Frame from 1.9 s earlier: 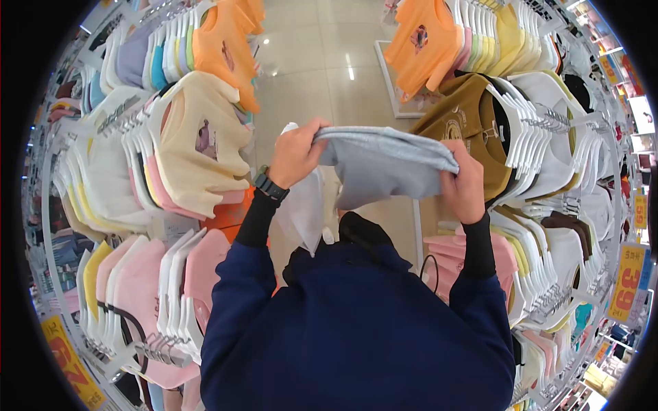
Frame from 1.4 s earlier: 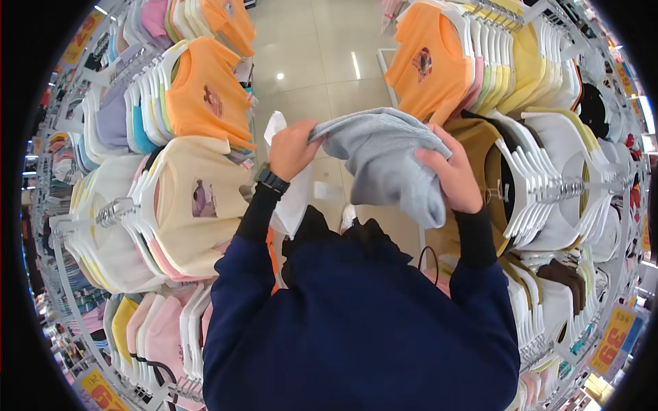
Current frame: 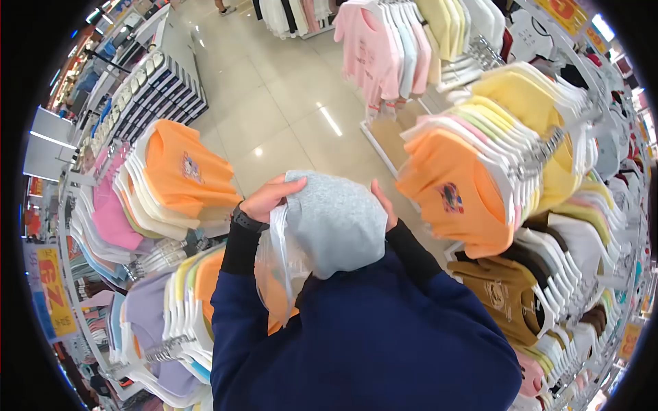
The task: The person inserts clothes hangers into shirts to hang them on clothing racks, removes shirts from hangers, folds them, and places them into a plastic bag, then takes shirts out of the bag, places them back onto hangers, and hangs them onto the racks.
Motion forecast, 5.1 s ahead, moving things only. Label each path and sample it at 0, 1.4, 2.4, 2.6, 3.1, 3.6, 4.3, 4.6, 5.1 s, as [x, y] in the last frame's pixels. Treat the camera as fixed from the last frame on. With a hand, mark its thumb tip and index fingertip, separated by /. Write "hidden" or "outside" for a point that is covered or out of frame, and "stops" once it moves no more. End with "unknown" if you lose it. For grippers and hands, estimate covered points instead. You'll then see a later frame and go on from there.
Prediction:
light gray shirt: [335, 221] [293, 40] outside outside hidden hidden hidden hidden hidden
translucent white plastic bag: [278, 267] [258, 56] outside outside outside outside outside [472, 2] [509, 17]
left hand: [301, 177]/[318, 182] [282, 34]/[287, 37] outside outside outside outside outside [482, 3]/[484, 5] [521, 22]/[522, 22]
right hand: [372, 179]/[340, 188] [295, 17]/[304, 10] outside outside outside outside outside/[460, 1] [475, 1]/[477, 4] [515, 23]/[518, 24]

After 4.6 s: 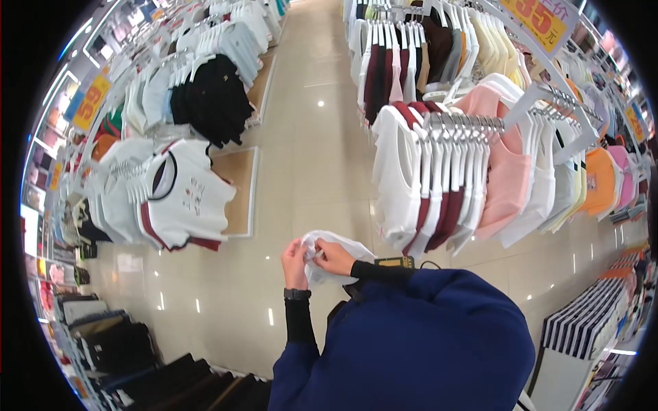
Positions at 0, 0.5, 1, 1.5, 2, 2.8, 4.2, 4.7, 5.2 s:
light gray shirt: hidden hidden hidden hidden hidden [292, 15] outside outside hidden
translucent white plastic bag: [331, 257] [278, 175] [261, 107] [269, 58] [286, 36] [290, 15] outside outside outside
left hand: [303, 245]/[304, 238] [258, 155]/[256, 152] [253, 98]/[248, 99] [263, 51]/[261, 50] [280, 29]/[282, 29] [289, 15]/[290, 14] outside outside outside
right hand: [315, 259]/[316, 250] [279, 159]/[277, 152] [270, 92]/[274, 92] [273, 60]/[279, 60] [293, 32]/[295, 32] [298, 11]/[300, 11] outside stops

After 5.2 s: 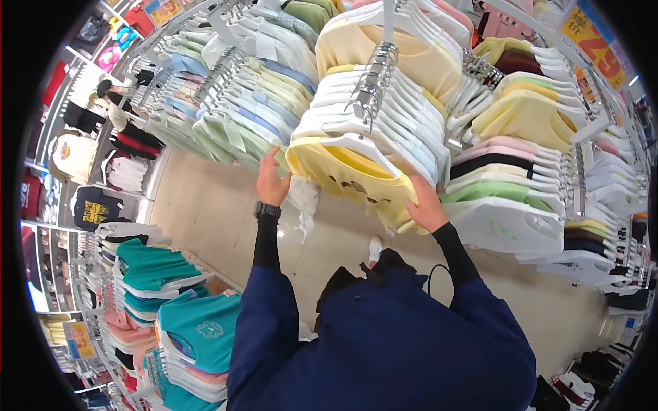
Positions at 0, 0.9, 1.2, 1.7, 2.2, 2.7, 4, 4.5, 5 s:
translucent white plastic bag: [302, 200] [281, 244] [272, 262] [258, 265] [265, 285] [296, 315] [281, 312] [280, 299] [289, 273]
yellow BEAR T-shirt: [352, 185] [355, 200] [357, 213] [347, 215] [349, 230] [362, 244] [348, 226] [351, 221] [354, 197]
left hand: [291, 174]/[280, 151] [295, 222]/[299, 209] [294, 240]/[298, 231] [263, 224]/[265, 226] [255, 240]/[262, 238] [317, 289]/[321, 277] [280, 275]/[290, 268] [276, 268]/[282, 265] [287, 252]/[287, 242]
right hand: [413, 201]/[410, 178] [353, 245]/[363, 237] [338, 262]/[347, 255] [384, 285]/[382, 278] [409, 303]/[390, 286] [395, 296]/[371, 281] [402, 286]/[402, 276] [400, 280]/[403, 286] [413, 234]/[417, 228]

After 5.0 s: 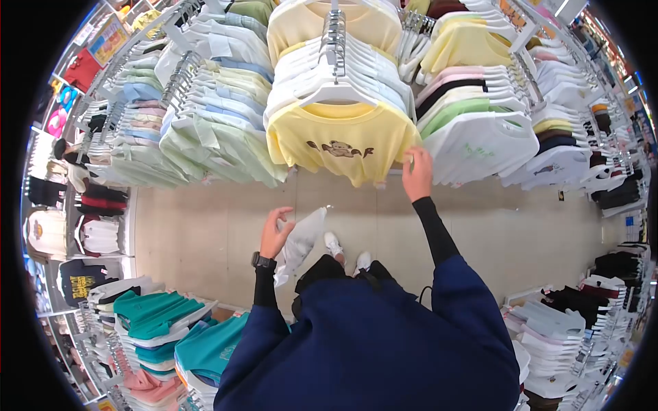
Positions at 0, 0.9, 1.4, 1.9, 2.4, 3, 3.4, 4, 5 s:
translucent white plastic bag: [300, 242] [309, 174] [336, 170] [299, 157] [339, 183] [367, 185] [373, 165] [375, 223] hidden
yellow BEAR T-shirt: [341, 146] [311, 135] [318, 133] [329, 139] [316, 139] [399, 203] [444, 217] [455, 200] [466, 211]
white plastic hanger: [337, 94] [337, 94] [344, 103] [348, 108] [355, 106] [366, 104] [353, 92] stops
left hand: [291, 221]/[289, 212] [341, 120]/[345, 116] [359, 102]/[362, 118] [360, 106]/[368, 115] [370, 105]/[380, 114] [376, 99]/[387, 110] [368, 115]/[368, 120] [420, 192]/[430, 166] [453, 151]/[444, 151]
right hand: [406, 161]/[407, 154] [387, 129]/[388, 115] [401, 153]/[397, 143] [391, 168]/[387, 153] [380, 159]/[378, 157] [407, 193]/[405, 196] [445, 188]/[436, 188] [499, 182]/[476, 173] [522, 235]/[518, 233]

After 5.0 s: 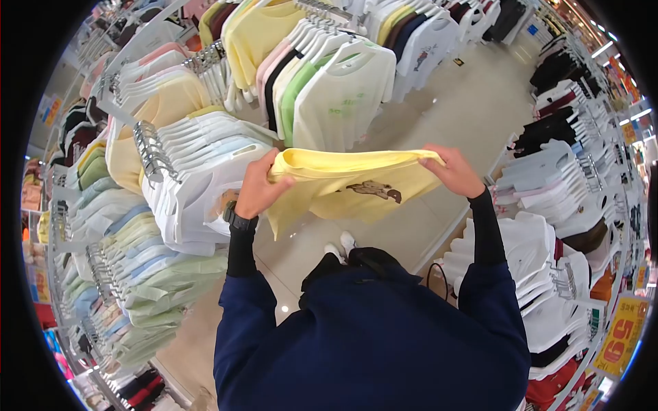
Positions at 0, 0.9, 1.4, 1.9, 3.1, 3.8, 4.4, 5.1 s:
translucent white plastic bag: hidden hidden hidden hidden [515, 44] [514, 28] [526, 32] [522, 17]
yellow BEAR T-shirt: [355, 185] [466, 148] [506, 125] [516, 87] [531, 61] [532, 43] [541, 38] [542, 27]
left hand: [288, 161]/[285, 165] [439, 98]/[439, 101] [496, 95]/[490, 91] [504, 54]/[500, 55] [529, 50]/[524, 55] [531, 41]/[531, 43] [529, 33]/[529, 33] [531, 25]/[529, 24]
right hand: [424, 159]/[419, 158] [495, 160]/[483, 159] [530, 143]/[525, 149] [537, 111]/[541, 107] [539, 64]/[535, 65] [536, 42]/[537, 40] [549, 36]/[549, 37] [548, 24]/[546, 23]

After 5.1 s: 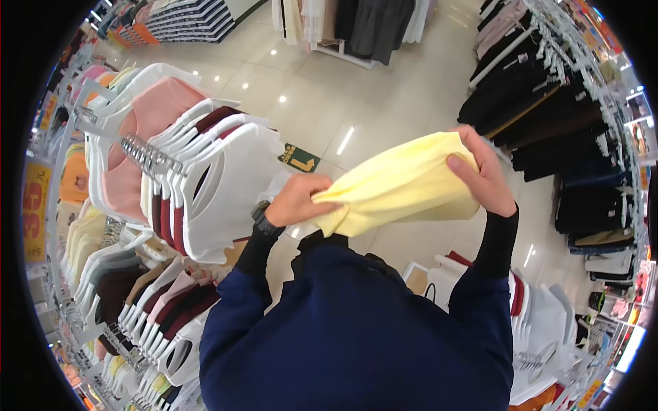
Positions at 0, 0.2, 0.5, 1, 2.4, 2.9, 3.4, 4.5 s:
translucent white plastic bag: [280, 195] [301, 158] [280, 113] [267, 52] hidden [145, 65] [119, 89] [68, 180]
yellow BEAR T-shirt: [401, 185] [381, 105] [318, 28] [294, 24] [146, 40] [124, 74] [104, 103] [70, 180]
left hand: [336, 198]/[331, 187] [334, 110]/[325, 105] [313, 69]/[319, 62] [277, 18]/[284, 21] [152, 48]/[159, 45] [127, 85]/[130, 85] [102, 111]/[104, 107] [66, 190]/[64, 190]
right hand: [448, 156]/[438, 136] [407, 62]/[392, 42] outside [279, 6]/[274, 14] [148, 38]/[146, 44] [124, 62]/[120, 70] [106, 92]/[102, 99] [70, 174]/[71, 181]

